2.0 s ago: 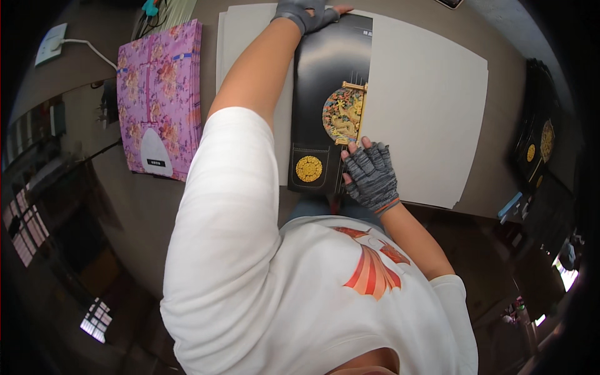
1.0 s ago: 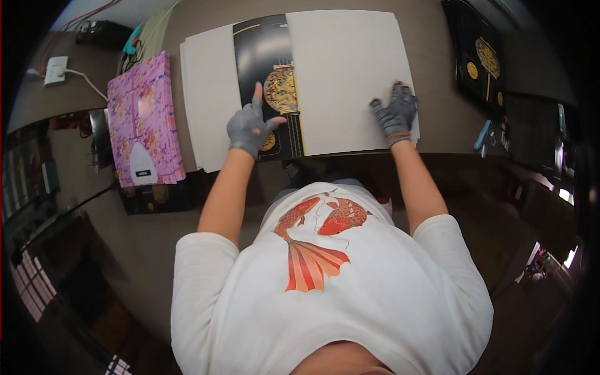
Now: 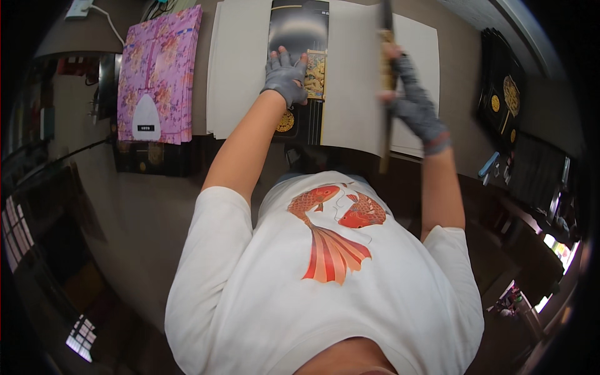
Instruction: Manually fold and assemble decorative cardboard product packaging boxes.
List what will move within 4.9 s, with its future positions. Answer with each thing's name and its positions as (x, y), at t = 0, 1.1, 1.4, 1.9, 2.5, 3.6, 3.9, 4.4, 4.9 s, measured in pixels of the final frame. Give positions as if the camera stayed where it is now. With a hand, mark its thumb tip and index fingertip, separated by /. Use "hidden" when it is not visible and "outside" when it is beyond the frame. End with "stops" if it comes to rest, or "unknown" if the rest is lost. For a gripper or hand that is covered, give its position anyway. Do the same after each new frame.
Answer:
black cardboard sheet with gold dragon print: (328, 75) (320, 73) (320, 72) (328, 68) (337, 62) (325, 51) (324, 56) (327, 61) (340, 58)
left hand: (302, 102)/(304, 53) (323, 112)/(309, 53) (322, 112)/(309, 54) (328, 94)/(325, 71) (316, 103)/(320, 72) (315, 10)/outside (313, 46)/(309, 13) (316, 158)/(307, 113) (318, 159)/(317, 120)

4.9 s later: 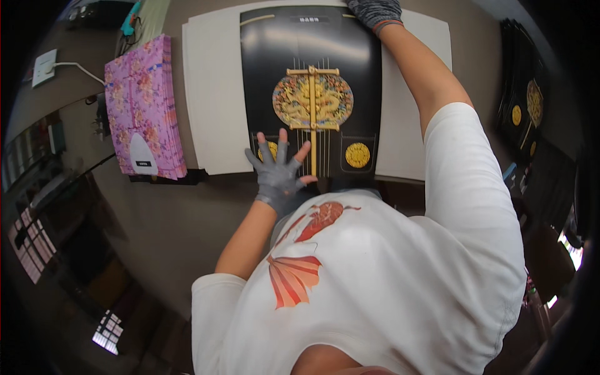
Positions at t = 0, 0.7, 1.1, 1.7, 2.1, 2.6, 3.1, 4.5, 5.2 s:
black cardboard sheet with gold dragon print: (312, 96) (304, 120) (304, 115) (395, 129) (538, 113) (532, 103) stops
black cardboard sheet with gold dragon print: hidden hidden hidden (338, 84) (338, 84) (338, 84) (338, 84) (323, 90) (312, 99)
left hand: (313, 182)/(308, 144) (248, 160)/(245, 150) (258, 157)/(264, 159) (323, 181)/(320, 186) (321, 158)/(319, 149) (248, 127)/(204, 110) (289, 114)/(231, 84) (271, 104)/(231, 82) (211, 119)/(202, 91)
right hand: outside (358, 185)/(362, 162) (374, 157)/(384, 146) (380, 159)/(378, 160) (516, 139)/(513, 139) (502, 128)/(503, 124) (414, 15)/outside (436, 118)/(448, 102) (431, 130)/(438, 120)

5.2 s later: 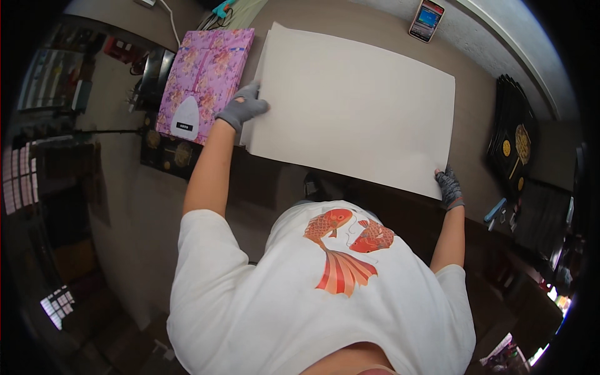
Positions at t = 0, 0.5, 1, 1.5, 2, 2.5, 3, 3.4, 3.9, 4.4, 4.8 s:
left hand: (272, 102)/(269, 82) (334, 150)/(344, 100) unknown
right hand: (435, 168)/(441, 163) (433, 170)/(440, 166) (435, 168)/(444, 166) (457, 152)/(454, 139) (348, 135)/(362, 103) (351, 141)/(364, 101) unknown

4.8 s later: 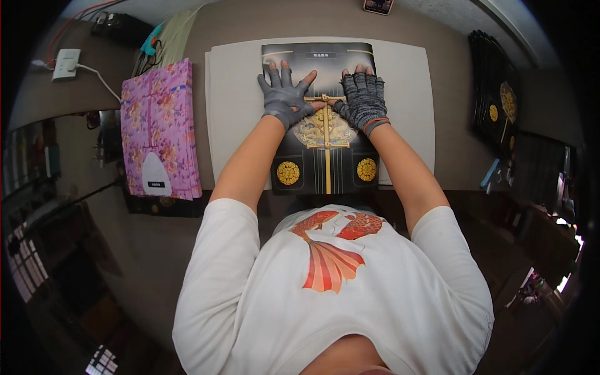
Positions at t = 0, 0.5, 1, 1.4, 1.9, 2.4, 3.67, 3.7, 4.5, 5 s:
left hand: (323, 105)/(312, 71) (322, 107)/(312, 72) (319, 101)/(317, 81) (317, 101)/(313, 82) (322, 105)/(312, 69) (303, 46)/(292, 17) (289, 50)/(260, 27) (285, 46)/(255, 25) (326, 128)/(315, 88) (325, 120)/(313, 83)

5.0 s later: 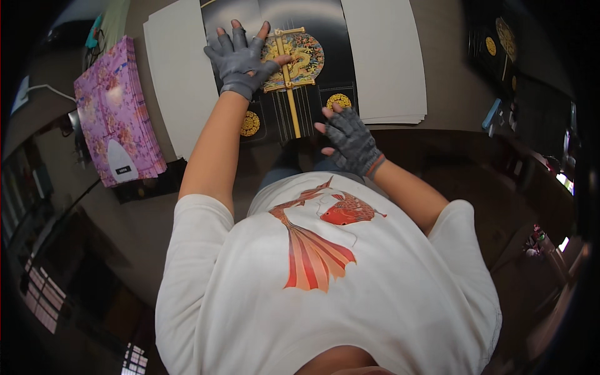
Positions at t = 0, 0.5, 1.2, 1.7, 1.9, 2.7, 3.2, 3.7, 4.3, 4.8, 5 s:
black cardboard sheet with gold dragon print: (284, 58) (278, 65) (265, 70) (270, 63) (275, 60) (278, 60) (280, 59) (279, 58) stops
left hand: (287, 60)/(266, 23) (224, 79)/(214, 61) (285, 128)/(238, 97) (287, 124)/(251, 92) (288, 84)/(249, 55) unknown
right hand: (323, 148)/(319, 124) (360, 101)/(368, 85) (249, 82)/(240, 54) (277, 60)/(275, 29) (345, 46)/(366, 27) (352, 61)/(352, 44) (351, 61)/(355, 44) (350, 61)/(354, 44) outside (314, 73)/(302, 49) (321, 115)/(310, 88)

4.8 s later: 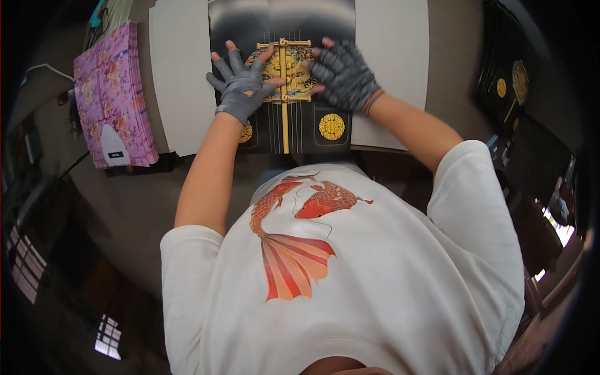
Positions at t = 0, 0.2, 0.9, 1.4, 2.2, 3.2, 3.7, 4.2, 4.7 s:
black cardboard sheet with gold dragon print: (283, 69) (283, 74) (282, 74) (283, 89) (408, 99) (514, 76) (520, 86) stops
left hand: (281, 84)/(271, 49) (286, 81)/(272, 45) (286, 72)/(272, 38) (228, 125)/(231, 130) (324, 128)/(320, 128) (254, 107)/(242, 91) (194, 106)/(160, 105) (187, 105)/(159, 107) (171, 106)/(156, 103)
right hand: (316, 87)/(308, 61) (315, 129)/(308, 102) (325, 113)/(326, 86) (347, 141)/(362, 119) (420, 146)/(419, 147) (498, 107)/(493, 103) (388, 115)/(415, 97) (390, 114)/(419, 95) (393, 116)/(425, 103)

